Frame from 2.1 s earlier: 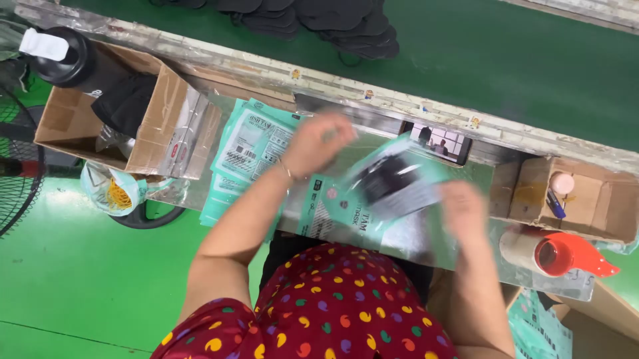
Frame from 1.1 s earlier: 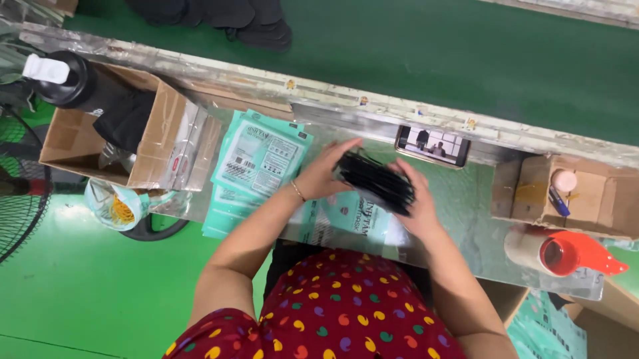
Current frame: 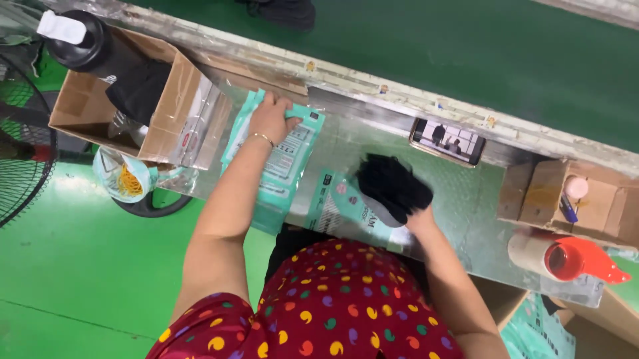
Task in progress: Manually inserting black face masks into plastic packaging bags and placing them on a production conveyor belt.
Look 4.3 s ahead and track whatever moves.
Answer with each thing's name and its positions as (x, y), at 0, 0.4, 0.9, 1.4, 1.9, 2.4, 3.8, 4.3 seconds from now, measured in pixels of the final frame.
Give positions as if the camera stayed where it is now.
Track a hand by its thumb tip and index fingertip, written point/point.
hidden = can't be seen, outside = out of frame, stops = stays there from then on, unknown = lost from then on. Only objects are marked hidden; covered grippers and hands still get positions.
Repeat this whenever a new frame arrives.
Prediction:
stack of black masks: (393, 186) (395, 186) (398, 177) (355, 201) (359, 211) (483, 136) hidden hidden
teal plastic mask bag: (280, 148) (304, 143) (342, 190) (352, 199) (360, 209) (503, 129) hidden hidden
stack of black masks: (283, 11) (283, 11) (283, 11) (283, 11) (283, 11) (283, 11) (408, 193) (402, 183)
left hand: (299, 121)/(290, 105) (343, 160)/(344, 152) (368, 169)/(365, 142) (376, 178)/(378, 174) (377, 188)/(372, 182) (346, 121)/(339, 102) (382, 50)/(371, 45) (358, 183)/(378, 136)
right hand: (391, 200)/(388, 187) (389, 190)/(393, 180) (382, 196)/(386, 179) (366, 217)/(370, 208) (380, 192)/(387, 193) (516, 181)/(506, 191) (392, 210)/(395, 199) (389, 198)/(411, 173)

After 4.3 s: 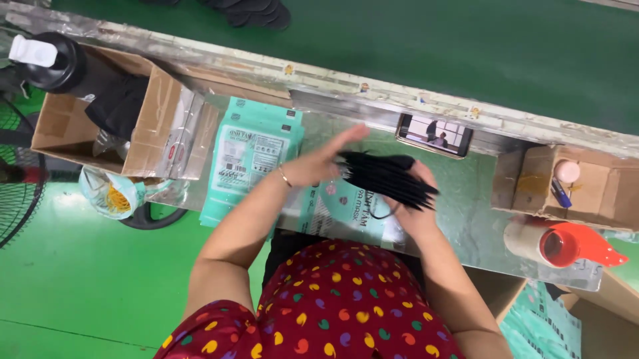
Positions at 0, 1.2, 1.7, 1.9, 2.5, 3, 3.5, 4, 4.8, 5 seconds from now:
stack of black masks: (387, 177) (379, 188) (397, 175) (380, 183) (340, 206) (344, 215) (343, 215) (344, 202) hidden hidden
teal plastic mask bag: (254, 156) (269, 149) (316, 173) (329, 201) (342, 207) (341, 217) (339, 217) (345, 208) hidden hidden
stack of black masks: (252, 12) (252, 12) (252, 12) (252, 12) (252, 12) (252, 12) (252, 12) (252, 12) outside outside
left hand: (347, 179)/(365, 131) (308, 146)/(307, 140) (350, 188)/(356, 177) (342, 163)/(338, 159) (360, 183)/(354, 170) (366, 196)/(364, 190) (363, 196)/(358, 186) (352, 178)/(349, 170) (295, 27)/outside (319, 41)/(314, 26)
right hand: (380, 192)/(401, 166) (390, 188)/(383, 178) (369, 193)/(370, 185) (378, 196)/(375, 181) (379, 199)/(382, 184) (370, 197)/(372, 191) (369, 195)/(370, 190) (391, 192)/(396, 188) (374, 195)/(374, 183) (384, 187)/(396, 169)

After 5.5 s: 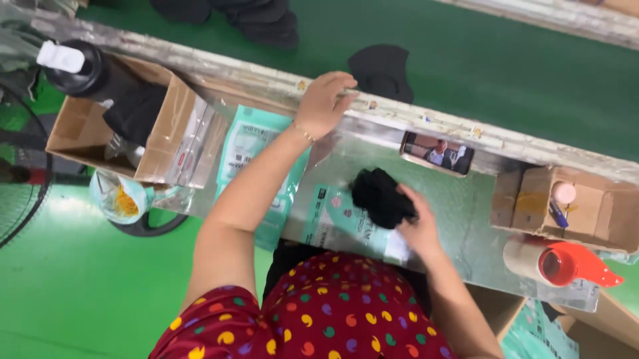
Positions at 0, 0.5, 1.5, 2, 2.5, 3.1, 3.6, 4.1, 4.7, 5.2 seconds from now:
stack of black masks: (382, 197) (399, 200) (359, 235) (351, 245) (372, 215) (395, 195) (370, 197) (331, 224) (344, 240) (346, 221)
teal plastic mask bag: (255, 150) (255, 150) (255, 150) (255, 150) (238, 193) (296, 232) (290, 303) (331, 262) (341, 275) (345, 248)
left hand: (356, 101)/(356, 84) (368, 65)/(360, 68) (347, 219)/(355, 195) (277, 167)/(276, 153) (274, 139)/(267, 132) (332, 214)/(341, 210) (331, 180)/(324, 181) (347, 183)/(337, 179) (360, 214)/(355, 209) (346, 191)/(343, 180)
right hand: (398, 220)/(401, 187) (399, 214)/(401, 200) (358, 232)/(370, 206) (360, 224)/(377, 196) (372, 214)/(375, 196) (378, 199)/(382, 188) (372, 208)/(368, 194) (356, 223)/(354, 198) (363, 211)/(365, 205) (392, 207)/(395, 206)

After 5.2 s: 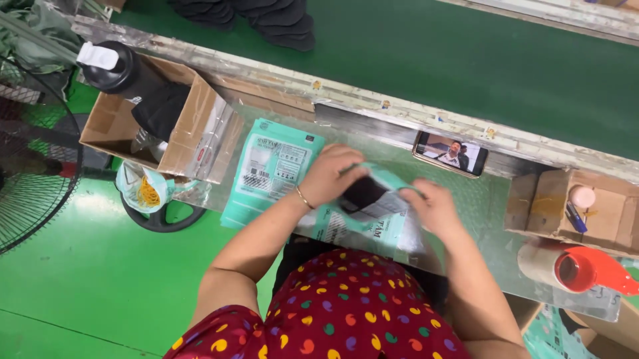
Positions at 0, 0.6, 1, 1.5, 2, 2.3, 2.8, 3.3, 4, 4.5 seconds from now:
stack of black masks: (278, 22) (342, 18) (425, 141) (377, 195) (382, 202) (391, 201) (366, 196) (360, 198) (363, 197) (392, 168)
teal plastic mask bag: (275, 166) (275, 166) (275, 166) (275, 166) (275, 166) (275, 166) (275, 166) (245, 171) (268, 163) (301, 154)
left hand: (365, 171)/(361, 160) (346, 71)/(333, 14) (394, 143)/(416, 132) (354, 201)/(367, 167) (203, 193)/(204, 192) (214, 188)/(215, 185) (218, 190)/(220, 189) (293, 204)/(267, 166) (286, 137)/(280, 127) (325, 190)/(335, 186)
right hand: (409, 193)/(413, 192) (411, 206)/(411, 200) (428, 182)/(464, 156) (374, 208)/(384, 176) (384, 212)/(380, 197) (395, 216)/(393, 205) (378, 205)/(376, 187) (360, 202)/(354, 186) (370, 208)/(366, 191) (376, 184)/(379, 174)

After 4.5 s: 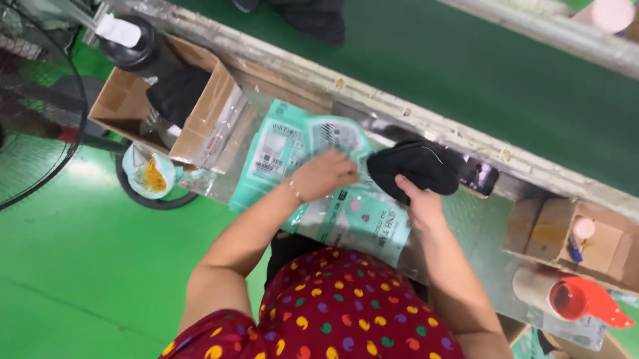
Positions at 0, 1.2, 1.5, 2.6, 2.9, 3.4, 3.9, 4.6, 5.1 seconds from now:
stack of black masks: (414, 171) (348, 212) (359, 209) hidden hidden hidden hidden hidden hidden
teal plastic mask bag: (337, 150) (351, 212) (360, 210) hidden hidden hidden hidden hidden hidden
stack of black masks: (312, 18) (312, 18) (312, 18) (386, 25) (429, 176) (379, 206) (399, 185) (401, 180) (364, 216)
teal plastic mask bag: (275, 150) (275, 150) (275, 150) (275, 150) (275, 150) (275, 150) (294, 148) (336, 167) (367, 216)
left hand: (345, 185)/(355, 182) (379, 187)/(375, 181) (380, 190)/(377, 184) (382, 66)/(387, 47) (395, 189)/(421, 160) (351, 198)/(368, 164) (303, 125)/(295, 120) (357, 192)/(371, 178) (381, 187)/(380, 185)
right hand: (393, 184)/(396, 174) (384, 203)/(390, 184) (386, 195)/(386, 191) (420, 192)/(426, 179) (415, 187)/(436, 160) (378, 204)/(387, 180) (394, 199)/(390, 183) (371, 196)/(374, 179) (363, 220)/(361, 205)

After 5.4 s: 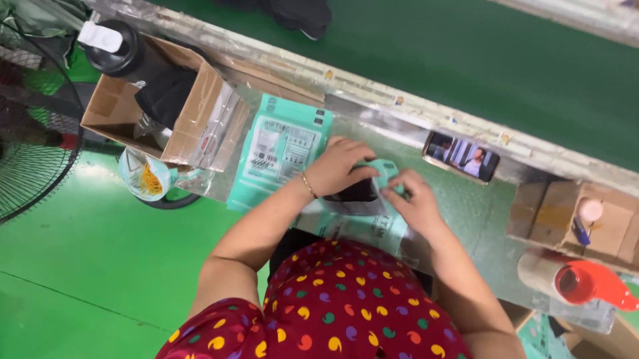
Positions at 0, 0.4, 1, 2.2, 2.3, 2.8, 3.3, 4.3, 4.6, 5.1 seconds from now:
teal plastic mask bag: (359, 191) (362, 197) (618, 127) hidden hidden hidden hidden hidden hidden hidden
stack of black masks: (298, 16) (298, 16) (298, 16) (387, 177) (381, 185) (386, 184) (379, 194) (355, 201) (339, 190) (354, 205)
teal plastic mask bag: (284, 147) (284, 147) (284, 147) (284, 147) (284, 147) (284, 147) (280, 149) (326, 210) (333, 195) (353, 207)
left hand: (365, 161)/(361, 157) (372, 181)/(368, 176) (328, 92)/(321, 67) (373, 205)/(381, 146) (370, 182)/(376, 140) (337, 160)/(348, 145) (306, 132)/(297, 127) (364, 169)/(366, 170) (361, 153)/(352, 151) (370, 180)/(363, 176)
right hand: (383, 196)/(386, 182) (380, 187)/(382, 184) (607, 184)/(614, 173) (377, 196)/(413, 154) (381, 188)/(401, 155) (384, 189)/(384, 172) (392, 191)/(396, 177) (367, 204)/(363, 199) (375, 197)/(373, 193) (380, 189)/(382, 186)

